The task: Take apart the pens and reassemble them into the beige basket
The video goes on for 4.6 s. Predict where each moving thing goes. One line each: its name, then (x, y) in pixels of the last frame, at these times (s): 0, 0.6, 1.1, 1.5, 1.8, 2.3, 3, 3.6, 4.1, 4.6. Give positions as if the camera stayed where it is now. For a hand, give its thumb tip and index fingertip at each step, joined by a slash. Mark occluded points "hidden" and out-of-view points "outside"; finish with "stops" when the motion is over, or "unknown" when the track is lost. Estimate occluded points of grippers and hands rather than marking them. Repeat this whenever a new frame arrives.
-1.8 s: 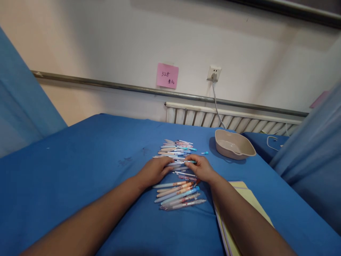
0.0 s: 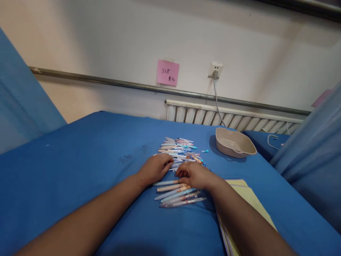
light blue pen with orange top: (169, 183) (181, 166) (178, 164) (177, 164) (175, 164) (175, 164) (175, 162) hidden hidden hidden
peach pen with orange top: (172, 188) (172, 188) (172, 188) (172, 188) (172, 188) (172, 188) (172, 188) (172, 188) (172, 188) (178, 176)
thin white ink refill: hidden hidden hidden hidden hidden hidden (184, 161) (181, 163) (182, 170) (182, 171)
left hand: (172, 164)/(174, 165) (172, 166)/(174, 164) (175, 169)/(176, 165) (176, 167)/(179, 160) (175, 165)/(178, 155) (172, 163)/(176, 154) (169, 165)/(171, 164) (166, 164)/(169, 163) (172, 167)/(175, 164) (173, 180)/(173, 178)
right hand: (179, 182)/(177, 177) (189, 166)/(187, 165) (183, 167)/(180, 166) (181, 167)/(179, 169) (182, 166)/(180, 168) (183, 166)/(182, 167) (192, 159)/(191, 159) (189, 162)/(188, 163) (188, 165)/(187, 167) (188, 166)/(187, 166)

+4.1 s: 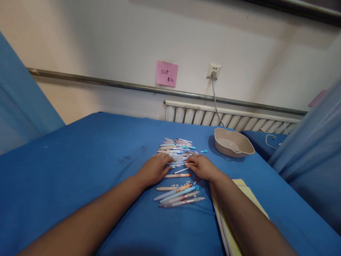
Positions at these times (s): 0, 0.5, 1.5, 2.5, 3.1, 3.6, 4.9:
peach pen with orange top: (177, 176) (177, 176) (175, 165) (173, 167) hidden hidden hidden
blue pen with orange patterned top: (172, 193) (172, 193) (172, 193) (172, 193) (172, 193) (172, 193) (179, 178)
left hand: (171, 167)/(175, 164) (173, 180)/(172, 178) (176, 165)/(176, 158) (174, 169)/(174, 169) (168, 167)/(168, 169) (172, 168)/(173, 166) (175, 184)/(175, 183)
right hand: (187, 166)/(187, 167) (188, 166)/(186, 167) (180, 166)/(182, 166) (190, 160)/(190, 159) (190, 162)/(192, 160) (188, 167)/(187, 166) (178, 183)/(179, 180)

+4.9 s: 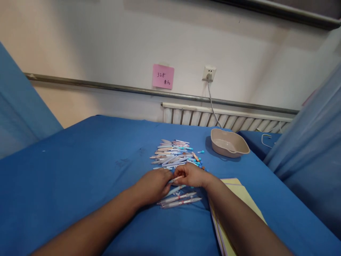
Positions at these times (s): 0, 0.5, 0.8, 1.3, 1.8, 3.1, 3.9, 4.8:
blue pen with orange patterned top: (175, 179) (171, 167) (171, 168) (172, 167) (170, 167) hidden hidden hidden
peach pen with blue top: (166, 187) (166, 187) (166, 187) (166, 187) (166, 187) (166, 187) (169, 171) (170, 169)
left hand: (171, 185)/(172, 185) (169, 169)/(169, 167) (167, 166)/(169, 160) (167, 168)/(170, 159) (168, 172)/(168, 171) (168, 177)/(168, 176) (169, 172)/(169, 173) (168, 170)/(170, 163)
right hand: (175, 184)/(176, 181) (174, 170)/(175, 171) (174, 170)/(176, 171) (175, 169)/(177, 170) (182, 163)/(183, 164) (179, 166)/(178, 164) (173, 171)/(176, 176) (175, 171)/(175, 171)

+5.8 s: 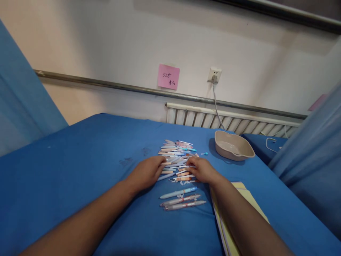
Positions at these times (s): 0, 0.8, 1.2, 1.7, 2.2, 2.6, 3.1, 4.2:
peach pen with blue top: (167, 164) (167, 173) (162, 169) (164, 173) hidden hidden hidden hidden
light blue pen with bright blue top: (178, 192) (178, 192) (178, 192) (178, 192) (175, 194) (176, 174) (176, 169) (175, 170)
left hand: (166, 165)/(167, 165) (167, 175)/(166, 178) (163, 171)/(161, 175) (167, 175)/(163, 177) (170, 172)/(172, 171) (174, 177)/(174, 175) (172, 171)/(173, 170) (171, 176)/(172, 173)
right hand: (187, 169)/(187, 168) (184, 173)/(181, 170) (191, 168)/(188, 167) (192, 164)/(190, 161) (181, 197)/(178, 191) (179, 176)/(180, 176) (180, 172)/(180, 173) (183, 170)/(182, 170)

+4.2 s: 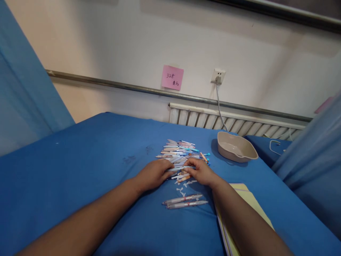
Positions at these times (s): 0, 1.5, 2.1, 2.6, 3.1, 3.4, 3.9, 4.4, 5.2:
light blue pen with bright blue top: (178, 169) (174, 168) (168, 168) (168, 168) hidden hidden hidden hidden hidden
clear pen with pink pattern: (182, 199) (182, 199) (183, 187) (181, 188) (177, 176) (178, 169) stops
left hand: (174, 174)/(174, 172) (176, 174)/(175, 172) (177, 185)/(175, 187) (172, 191)/(175, 190) (174, 181)/(174, 181) (176, 172)/(177, 170) (174, 170)/(177, 161) (174, 170)/(175, 160) (173, 170)/(173, 168)
right hand: (185, 169)/(185, 169) (188, 170)/(187, 168) (183, 170)/(182, 171) (181, 175)/(180, 174) (180, 175)/(180, 176) (180, 171)/(181, 175) (182, 171)/(182, 172) (183, 171)/(183, 171) (185, 170)/(186, 170)

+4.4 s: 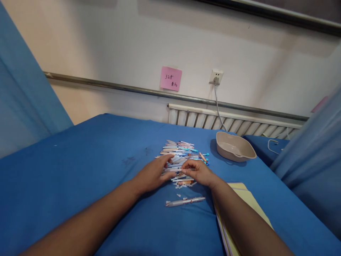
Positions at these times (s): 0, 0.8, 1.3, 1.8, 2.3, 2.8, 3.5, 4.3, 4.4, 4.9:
clear pen with pink pattern: (176, 169) (177, 170) (176, 171) (171, 170) (167, 170) (167, 170) hidden hidden hidden hidden
white patterned pen: (185, 201) (185, 201) (185, 201) (185, 201) (186, 201) (182, 191) (178, 168) stops
left hand: (173, 171)/(175, 160) (173, 171)/(173, 169) (175, 173)/(175, 173) (172, 171)/(171, 169) (180, 204)/(178, 193) (177, 193)/(179, 192) (176, 172)/(177, 173) (175, 167)/(175, 170) (175, 167)/(175, 171) (175, 164)/(171, 173)
right hand: (182, 171)/(182, 172) (185, 170)/(185, 171) (184, 165)/(187, 167) (189, 168)/(191, 169) (184, 169)/(184, 170) (181, 171)/(182, 173) (181, 169)/(183, 176) (181, 169)/(181, 173) stops

